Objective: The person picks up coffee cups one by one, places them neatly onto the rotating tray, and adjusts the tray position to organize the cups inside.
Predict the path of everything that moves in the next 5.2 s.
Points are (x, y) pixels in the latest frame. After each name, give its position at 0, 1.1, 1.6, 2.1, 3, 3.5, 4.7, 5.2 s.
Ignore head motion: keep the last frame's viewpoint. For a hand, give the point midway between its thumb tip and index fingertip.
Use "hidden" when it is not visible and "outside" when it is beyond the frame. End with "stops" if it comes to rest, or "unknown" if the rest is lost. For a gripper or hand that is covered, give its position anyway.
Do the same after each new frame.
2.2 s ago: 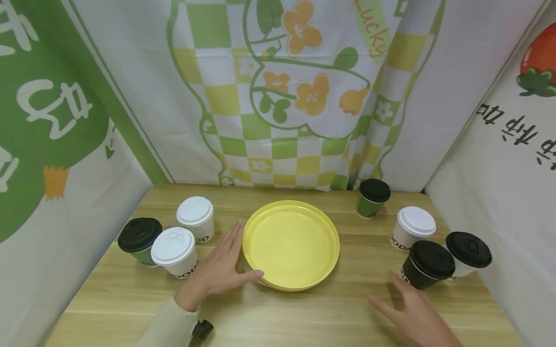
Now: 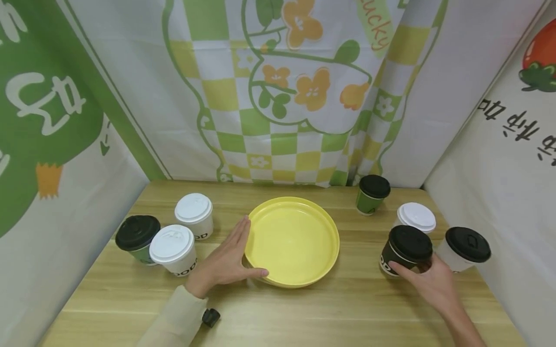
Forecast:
black cup with black lid: (406, 251) (323, 224) (285, 227) (266, 235) (262, 238) (262, 239) (262, 239) (260, 232)
right hand: (388, 251) (309, 229) (272, 232) (254, 238) (256, 242) (300, 234) (399, 237) (395, 229)

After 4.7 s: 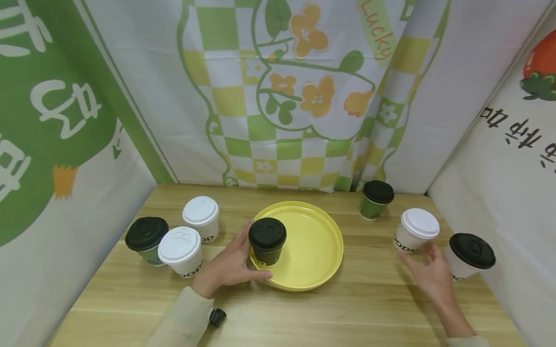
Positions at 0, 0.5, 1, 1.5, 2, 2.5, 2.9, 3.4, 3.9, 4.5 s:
black cup with black lid: (268, 241) (265, 235) (265, 230) (268, 221) (267, 221) (270, 218) stops
white cup with white lid: (416, 231) (415, 231) (415, 231) (414, 230) (408, 227) (370, 222) (325, 225) (287, 237) (273, 245) (270, 246)
left hand: (257, 244) (250, 240) (251, 245) (256, 230) (250, 247) (253, 240) (256, 247) stops
right hand: (403, 242) (399, 234) (400, 233) (398, 229) (389, 227) (352, 225) (310, 229) (273, 239) (260, 248) (257, 248)

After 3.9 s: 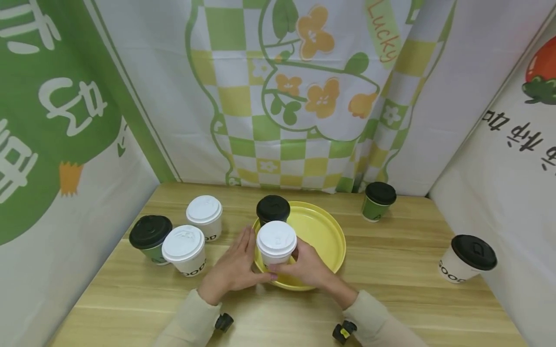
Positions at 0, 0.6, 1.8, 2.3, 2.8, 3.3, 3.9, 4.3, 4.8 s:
black cup with black lid: (273, 216) (273, 216) (277, 213) (282, 209) (287, 208) (300, 207) (307, 209) stops
white cup with white lid: (276, 245) (273, 246) (271, 241) (268, 234) (268, 230) (272, 218) (277, 214) stops
left hand: (258, 250) (259, 249) (255, 245) (250, 244) (254, 244) (249, 240) (252, 246) unknown
right hand: (264, 247) (261, 247) (313, 241) (352, 227) (369, 217) (373, 212) (365, 206) (365, 204) (359, 202)

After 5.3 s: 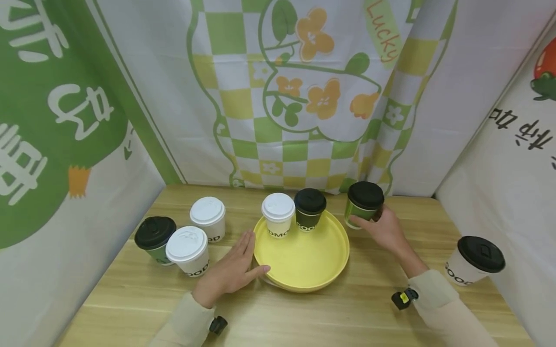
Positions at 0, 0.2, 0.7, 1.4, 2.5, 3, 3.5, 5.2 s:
green cup with black lid: (363, 204) (357, 209) (325, 224) (283, 239) (273, 242) stops
right hand: (347, 206) (339, 212) (309, 230) (271, 242) (261, 245) (262, 245) (286, 246) unknown

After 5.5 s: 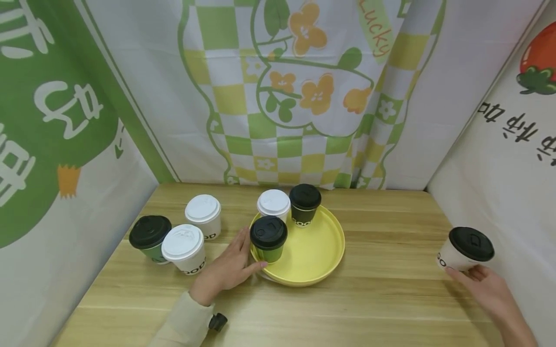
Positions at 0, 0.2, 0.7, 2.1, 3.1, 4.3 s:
black cup with black lid: (305, 205) (305, 205) (305, 205) (309, 206) (317, 210) (326, 218)
white cup with white lid: (274, 209) (274, 209) (274, 209) (277, 207) (286, 205) (298, 202)
green cup with black lid: (268, 239) (268, 239) (268, 239) (267, 235) (266, 225) (269, 214)
white cup with black lid: (465, 252) (465, 252) (465, 252) (426, 240) (381, 237) (298, 240)
right hand: (446, 259) (440, 257) (439, 252) (403, 244) (360, 239) (282, 246)

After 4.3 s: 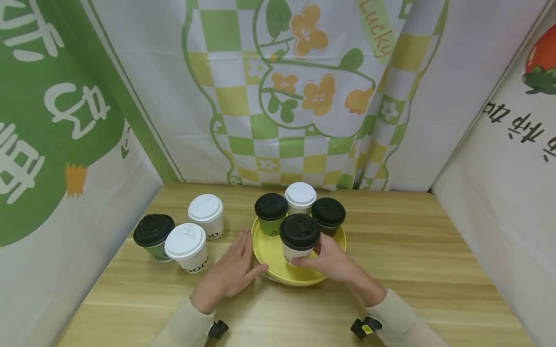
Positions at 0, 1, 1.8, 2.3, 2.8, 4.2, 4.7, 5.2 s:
white cup with white lid: (300, 202) (300, 204) (300, 204) (300, 204) (300, 204) (306, 205) (307, 205) (311, 205)
green cup with black lid: (271, 214) (271, 213) (271, 213) (271, 213) (271, 213) (276, 210) (276, 209) (279, 207)
white cup with black lid: (299, 240) (273, 243) (273, 243) (273, 243) (273, 243) (271, 240) (271, 238) (269, 235)
right hand: (283, 246) (259, 246) (270, 248) (309, 248) (335, 239) (324, 240) (324, 241) (321, 243)

